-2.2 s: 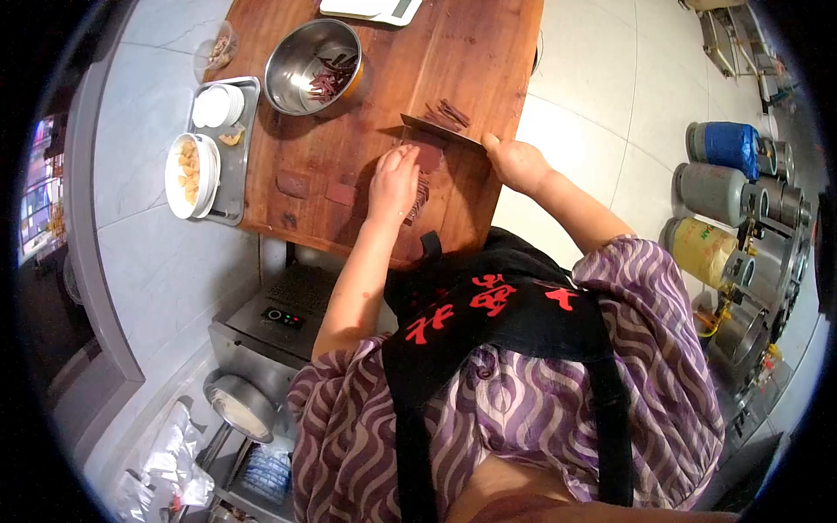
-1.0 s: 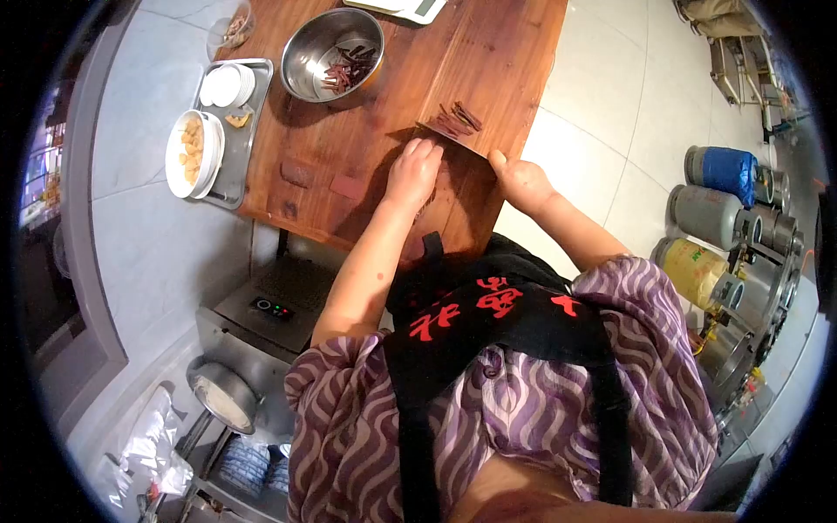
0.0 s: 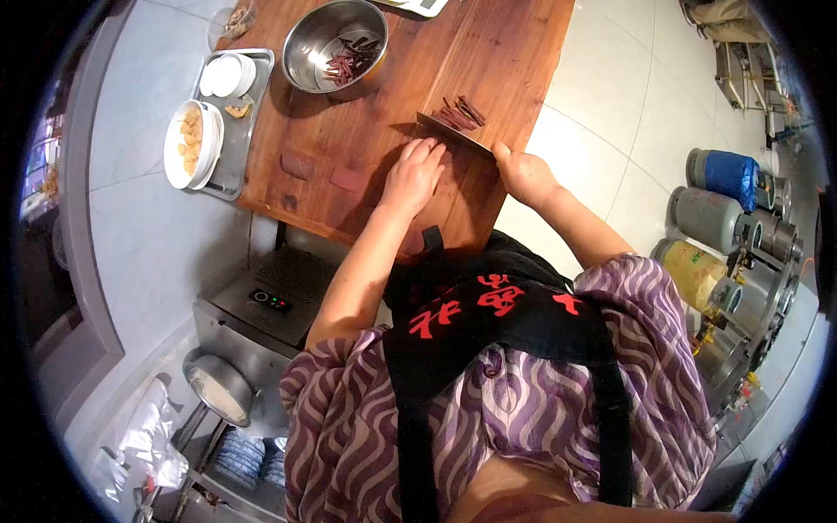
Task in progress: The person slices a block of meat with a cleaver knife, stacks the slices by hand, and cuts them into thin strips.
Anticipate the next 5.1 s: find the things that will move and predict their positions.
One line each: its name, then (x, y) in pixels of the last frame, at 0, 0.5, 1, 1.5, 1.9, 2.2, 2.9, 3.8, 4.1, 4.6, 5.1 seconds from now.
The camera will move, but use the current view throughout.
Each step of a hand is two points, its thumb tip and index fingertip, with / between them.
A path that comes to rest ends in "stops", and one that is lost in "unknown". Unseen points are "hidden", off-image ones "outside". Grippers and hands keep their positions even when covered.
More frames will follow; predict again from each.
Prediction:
cleaver knife: (459, 136) (453, 146) (456, 142) (453, 146) (454, 146) (453, 141) (452, 150) (444, 157) (446, 159) (442, 158) (466, 133)
dark red meat slices: (446, 149) (444, 149) (442, 150) (440, 150) (442, 151) hidden hidden hidden (433, 164) hidden hidden
left hand: (441, 167)/(441, 147) (440, 167)/(437, 157) (440, 166)/(437, 159) (440, 168)/(436, 161) (439, 170)/(435, 162) (438, 171)/(435, 158) (437, 174)/(431, 165) (433, 178)/(424, 173) (433, 179)/(424, 175) (432, 180)/(421, 178) (420, 153)/(409, 135)
right hand: (508, 169)/(505, 158) (501, 178)/(498, 167) (503, 174)/(500, 163) (504, 179)/(499, 167) (502, 181)/(499, 169) (500, 180)/(497, 169) (498, 186)/(495, 176) (486, 194)/(484, 182) (488, 194)/(485, 182) (483, 193)/(481, 181) (513, 168)/(510, 158)

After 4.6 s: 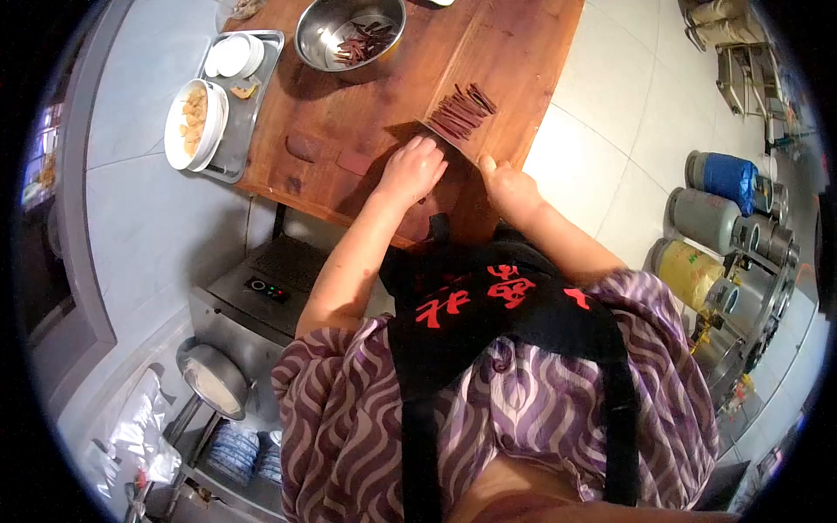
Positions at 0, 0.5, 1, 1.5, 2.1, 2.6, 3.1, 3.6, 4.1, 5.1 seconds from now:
cleaver knife: (452, 145) (478, 121) (480, 122) (481, 120) (473, 125) (468, 123) (465, 133) (462, 134) (462, 132) (484, 141)
pile of thin meat strips: (464, 111) (477, 100) stops
dark red meat slices: hidden (431, 140) (443, 130) (451, 127) (453, 128) (456, 129) (452, 135) hidden hidden hidden
left hand: (441, 166)/(431, 165) (430, 140)/(419, 121) (436, 121)/(428, 114) (438, 132)/(433, 110) (451, 147)/(451, 132) (453, 145)/(450, 137) (448, 154)/(445, 146) (449, 153)/(445, 150) (451, 153)/(446, 150) (436, 153)/(433, 140)
right hand: (493, 181)/(492, 170) (524, 158)/(521, 148) (524, 163)/(522, 150) (525, 153)/(525, 144) (524, 155)/(521, 146) (518, 157)/(515, 145) (514, 164)/(510, 152) (509, 166)/(506, 154) (509, 166)/(507, 156) (529, 173)/(528, 166)

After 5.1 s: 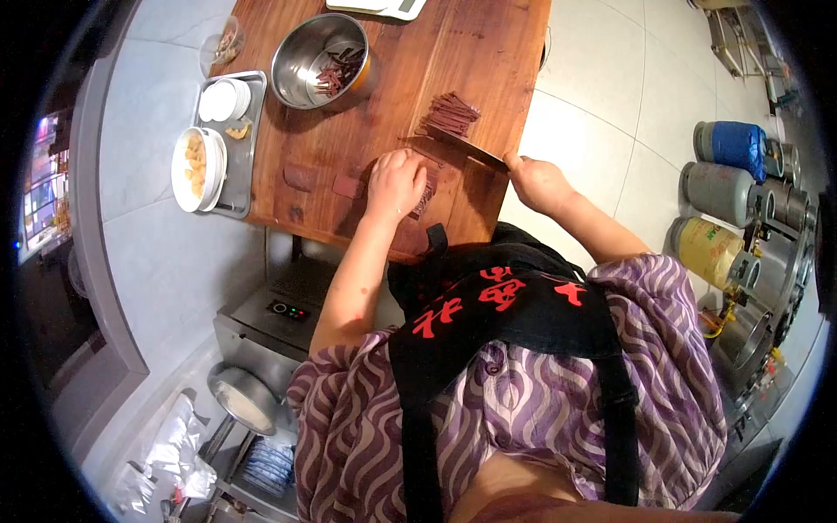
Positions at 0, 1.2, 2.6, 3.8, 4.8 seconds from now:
cleaver knife: (468, 149) (445, 165) (466, 125) (461, 137) (456, 140)
dark red meat slices: (428, 167) (416, 178) (430, 174) (456, 153) (453, 147)
left hand: (422, 168)/(418, 155) (404, 173)/(393, 157) (426, 168)/(422, 161) (449, 161)/(450, 151) (446, 166)/(448, 156)
right hand: (517, 174)/(515, 167) (496, 191)/(494, 183) (511, 160)/(507, 150) stops

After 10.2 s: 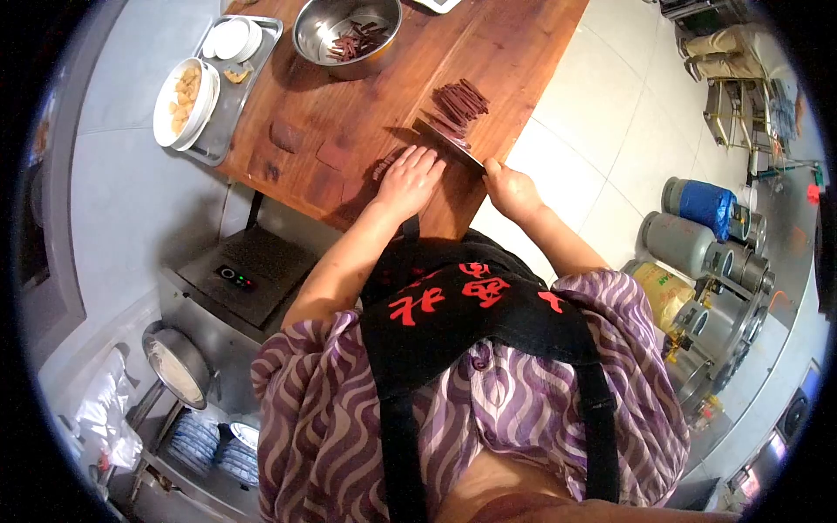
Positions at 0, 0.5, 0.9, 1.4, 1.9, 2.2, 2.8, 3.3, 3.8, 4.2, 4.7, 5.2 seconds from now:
cleaver knife: (454, 145) (452, 161) (452, 139) (455, 138) (463, 127) (462, 126) (463, 141) (456, 146) (449, 145) (448, 146) (449, 140) (443, 149)
dark red meat slices: hidden (408, 169) (405, 162) (414, 134) (436, 155) (441, 143) (447, 146) (441, 148) hidden hidden hidden hidden
left hand: (433, 175)/(438, 161) (407, 187)/(409, 171) (415, 169)/(393, 137) (420, 162)/(394, 135) (435, 149)/(429, 140) (424, 147)/(424, 125) (436, 162)/(442, 149) (429, 167)/(433, 158) (431, 169)/(433, 162) (431, 170)/(433, 162) (432, 167)/(438, 154) (427, 174)/(433, 162)
right hand: (488, 179)/(493, 174) (498, 189)/(496, 182) (496, 171)/(495, 165) (493, 171)/(494, 167) (498, 159)/(502, 153) (499, 158)/(505, 153) (508, 172)/(505, 164) (502, 176)/(500, 169) (493, 180)/(490, 172) stops

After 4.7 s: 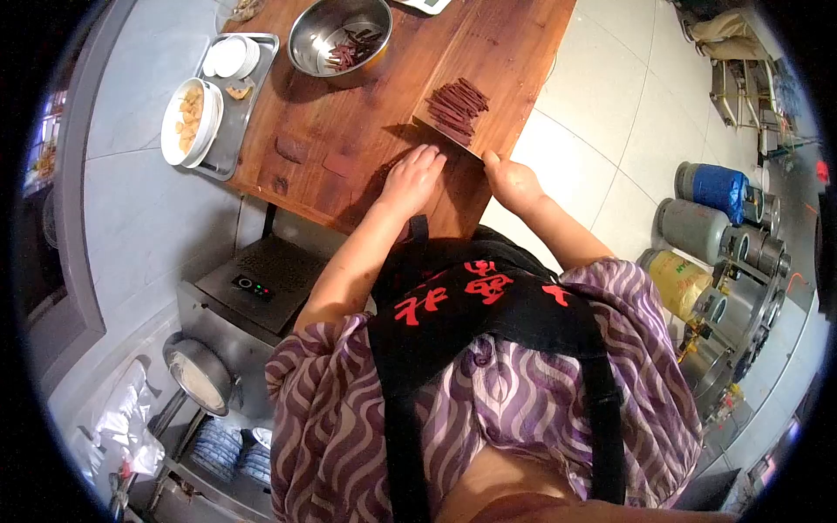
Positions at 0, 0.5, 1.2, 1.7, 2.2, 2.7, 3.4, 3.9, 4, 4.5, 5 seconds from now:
cleaver knife: (451, 140) (445, 150) (445, 147) (445, 147) (446, 147) (446, 146) (443, 148) (444, 146) (444, 151) (442, 158) (450, 150)
left hand: (435, 168)/(440, 155) (431, 175)/(436, 164) (433, 174)/(438, 163) (429, 181)/(436, 167) stops

